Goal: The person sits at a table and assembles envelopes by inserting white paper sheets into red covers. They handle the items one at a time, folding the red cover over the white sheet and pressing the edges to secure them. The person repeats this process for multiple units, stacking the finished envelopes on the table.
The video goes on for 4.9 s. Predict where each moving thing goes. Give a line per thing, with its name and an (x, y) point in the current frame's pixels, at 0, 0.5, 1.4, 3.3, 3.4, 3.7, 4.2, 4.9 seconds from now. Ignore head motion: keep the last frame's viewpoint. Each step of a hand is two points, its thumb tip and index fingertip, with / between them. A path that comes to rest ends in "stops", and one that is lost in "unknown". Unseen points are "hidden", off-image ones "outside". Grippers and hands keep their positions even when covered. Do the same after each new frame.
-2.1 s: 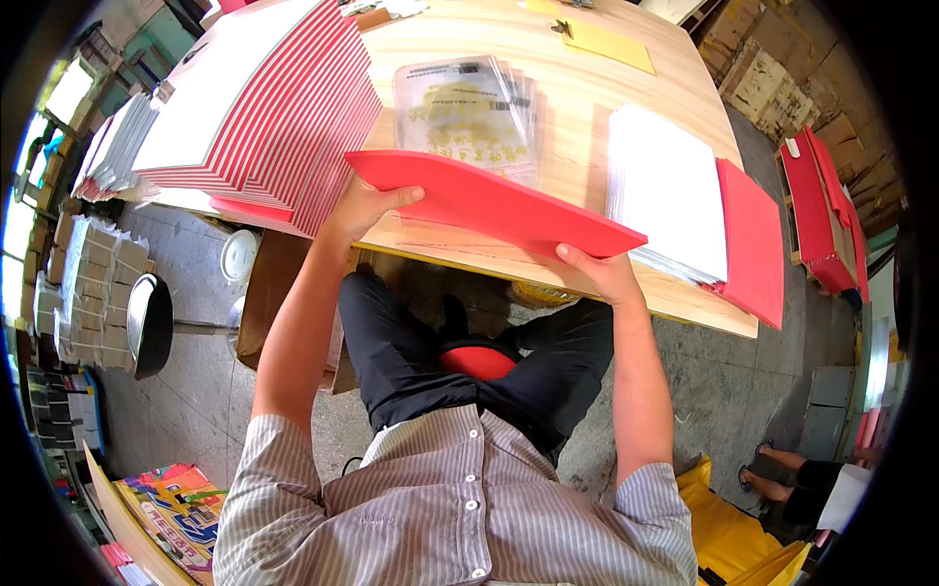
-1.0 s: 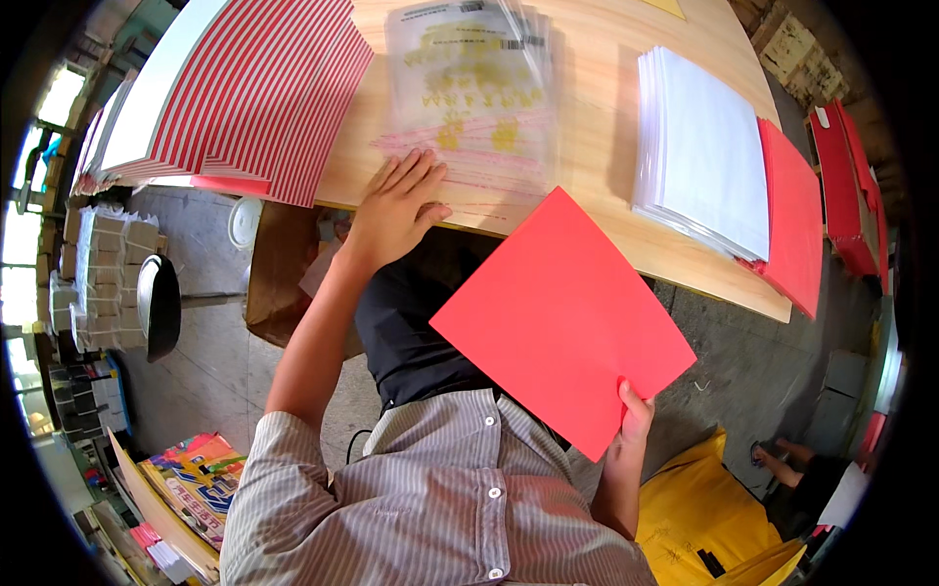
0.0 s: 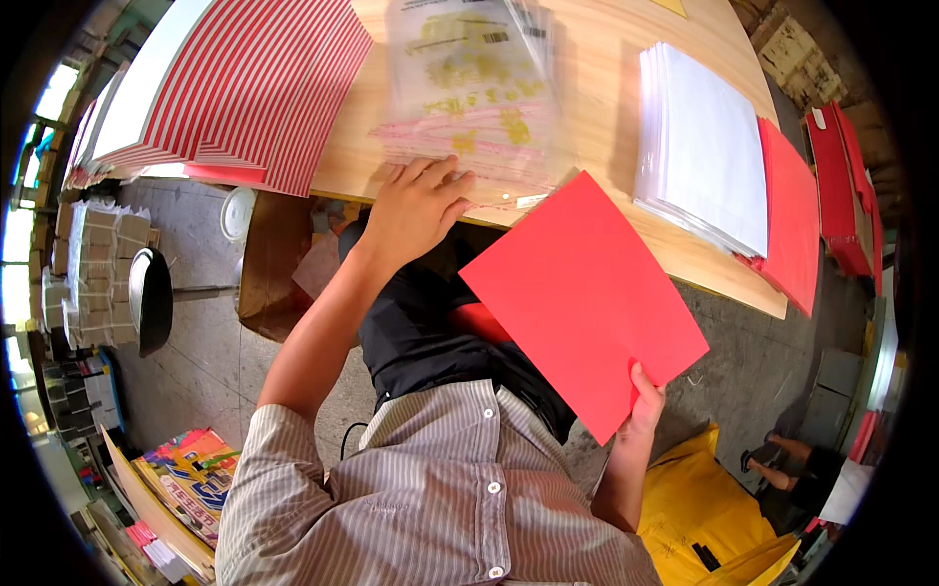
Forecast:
bundle of red paper sheets: (584, 303) (566, 315) (558, 321) (589, 316) (590, 317) (596, 321) (593, 322) (590, 315)
clear printed plastic bag: (469, 105) (467, 106) (467, 105) (479, 123) (480, 123) (486, 126) (491, 127) (494, 130)
left hand: (464, 205)/(467, 178) (473, 200)/(467, 187) (478, 207)/(465, 195) (489, 234)/(484, 233) (491, 236)/(486, 235) (499, 242)/(491, 238) (493, 242)/(491, 239) (473, 248)/(485, 236)
right hand: (635, 366)/(646, 339) (627, 374)/(637, 347) (624, 372)/(628, 346) (641, 380)/(651, 354) (641, 382)/(652, 357) (636, 387)/(647, 364) (624, 388)/(639, 367) (624, 386)/(638, 364)

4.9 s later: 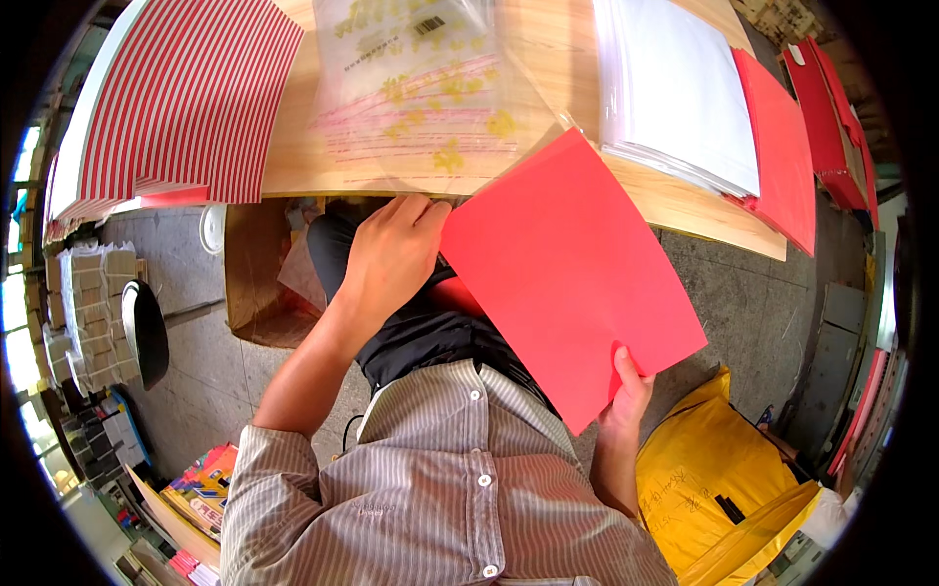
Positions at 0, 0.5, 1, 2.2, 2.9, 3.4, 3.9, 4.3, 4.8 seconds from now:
bundle of red paper sheets: (574, 277) (569, 271) (569, 269) (549, 266) (528, 257) (525, 235) (509, 229) (508, 202) (506, 166)
clear printed plastic bag: (437, 95) (438, 98) (436, 105) (428, 97) (427, 109) (495, 187) (490, 195) (497, 182) (506, 166)
left hand: (432, 225)/(442, 210) (428, 237)/(426, 228) (444, 249)/(453, 227) (459, 243)/(455, 220) (480, 238)/(497, 228) (519, 298)/(538, 274) (507, 284)/(531, 273) (521, 296)/(530, 276) (509, 277)/(521, 270)
right hand: (619, 350)/(633, 323) (617, 346)/(629, 321) (625, 346)/(638, 318) (607, 339)/(614, 311) (584, 333)/(590, 303) (575, 305)/(581, 277) (583, 326)/(575, 308) (570, 304)/(559, 288) (560, 256)/(550, 234)

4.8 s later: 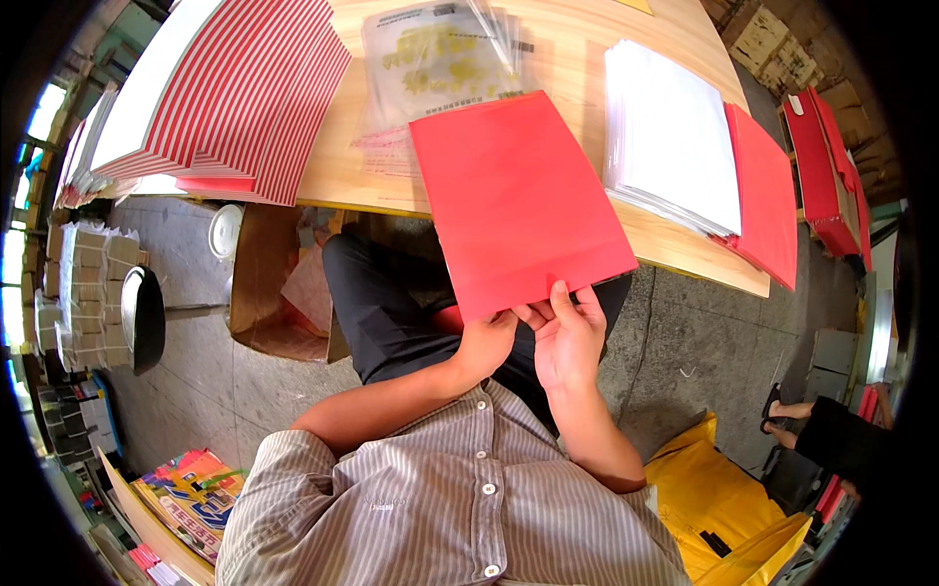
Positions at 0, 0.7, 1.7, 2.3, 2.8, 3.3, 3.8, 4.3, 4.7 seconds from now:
bundle of red paper sheets: (521, 201) (515, 184) (504, 163) stops
clear printed plastic bag: (521, 201) (515, 187) (505, 171) stops
thin adhesive backing strip: hidden hidden hidden hidden hidden hidden hidden (546, 269) (343, 292)
left hand: (514, 301)/(525, 295) (519, 292)/(530, 279) (486, 264)/(502, 263) (559, 314)/(568, 300) (580, 262)/(585, 255) (585, 260)/(588, 253) (582, 262)/(586, 259) (518, 327)/(526, 323) (322, 329)/(321, 328)
right hand: (563, 279)/(555, 261) (557, 263)/(553, 247) (560, 277)/(553, 259) (589, 268)/(582, 257) (584, 273)/(580, 258) (607, 264)/(585, 253) (601, 255)/(586, 251) (599, 251)/(586, 254) (614, 254)/(603, 257)

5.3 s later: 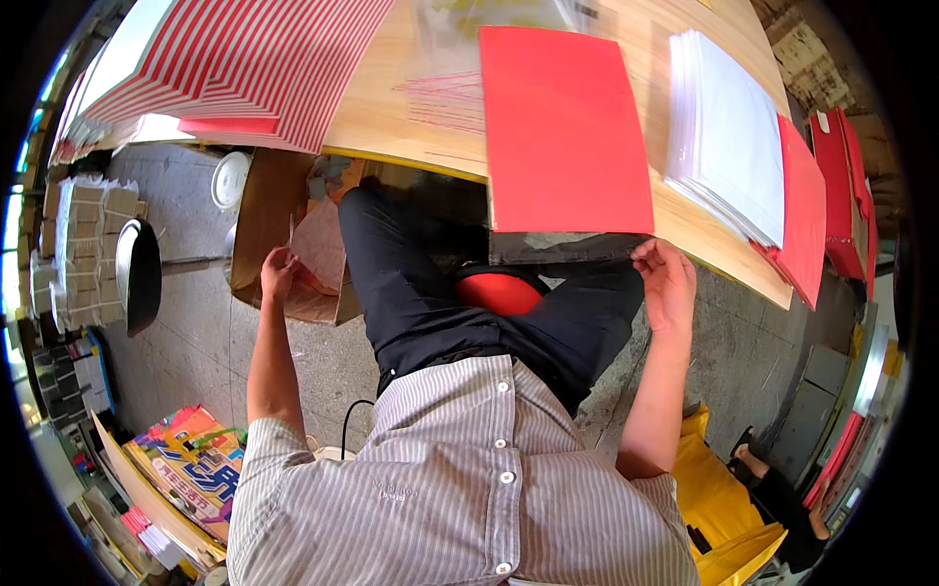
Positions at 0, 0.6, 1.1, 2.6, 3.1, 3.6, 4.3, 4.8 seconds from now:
clear printed plastic bag: (566, 139) (568, 142) (570, 139) (570, 130) (571, 130) (570, 129) (569, 129) (579, 124)
left hand: (294, 254)/(288, 248) (392, 261)/(381, 216) (504, 242)/(512, 235) (504, 219)/(504, 209) (501, 217)/(500, 208) (503, 211)/(494, 204) (497, 208)/(487, 207) (536, 255)/(552, 222)
right hand: (665, 241)/(652, 245) (633, 291)/(665, 246) (626, 240)/(628, 234) (630, 216)/(637, 212) (634, 217)/(641, 215) (634, 210)/(641, 210) (636, 207)/(643, 205) (594, 247)/(588, 216)

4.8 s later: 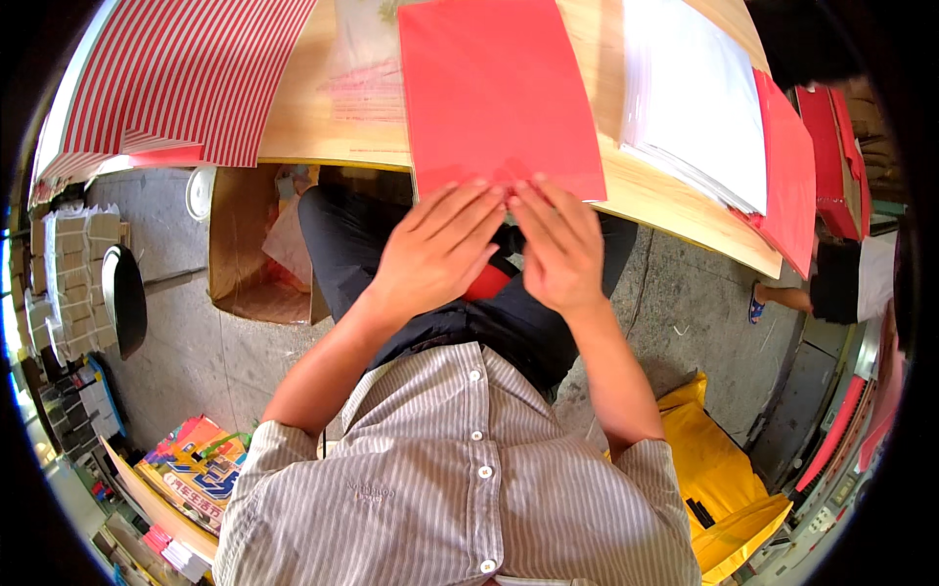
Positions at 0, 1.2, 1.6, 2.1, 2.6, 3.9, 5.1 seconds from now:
bundle of red paper sheets: (500, 97) (498, 102) (506, 97) (580, 94) (811, 182) (791, 172) (791, 172)
clear printed plastic bag: (500, 97) (498, 102) (506, 97) (580, 94) (811, 182) (791, 172) (791, 172)
left hand: (480, 241)/(491, 206) (418, 221)/(432, 203) (436, 211)/(449, 201) (415, 233)/(414, 211) (383, 224)/(393, 206) (351, 163)/(352, 134) (400, 49)/(386, 18)
right hand: (542, 227)/(529, 195) (599, 239)/(602, 218) (537, 187)/(510, 186) (630, 190)/(624, 178) (808, 248)/(807, 241) (549, 189)/(552, 161) (489, 187)/(485, 147)

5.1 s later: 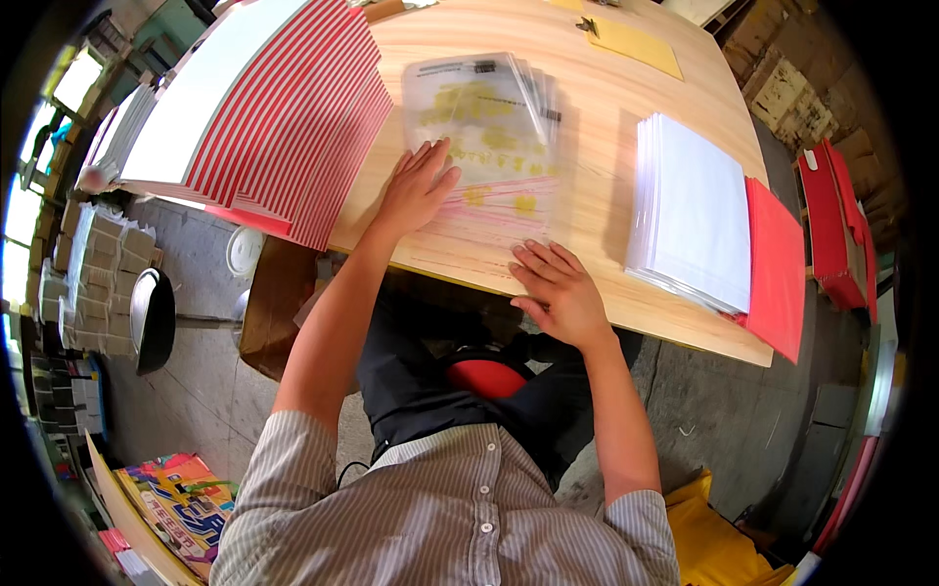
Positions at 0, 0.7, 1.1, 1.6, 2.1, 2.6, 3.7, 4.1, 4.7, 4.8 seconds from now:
bundle of white paper sheets: (202, 91) (202, 91) (202, 91) (217, 85) (229, 87) (232, 87) (240, 81) (246, 69) (237, 72) (236, 73)
left hand: (455, 173)/(444, 141) (420, 208)/(415, 183) (355, 250)/(351, 219) (182, 185)/(187, 147) (174, 174)/(190, 144) (175, 172)/(189, 143) (180, 168)/(187, 141) stops
right hand: (516, 300)/(516, 267) (527, 291)/(523, 276) (537, 276)/(531, 268) (541, 271)/(537, 268) (541, 273)/(538, 268) (541, 272)/(538, 268) (533, 273)/(524, 244) (273, 230)/(233, 165) (248, 225)/(210, 160) (248, 226)/(210, 161)

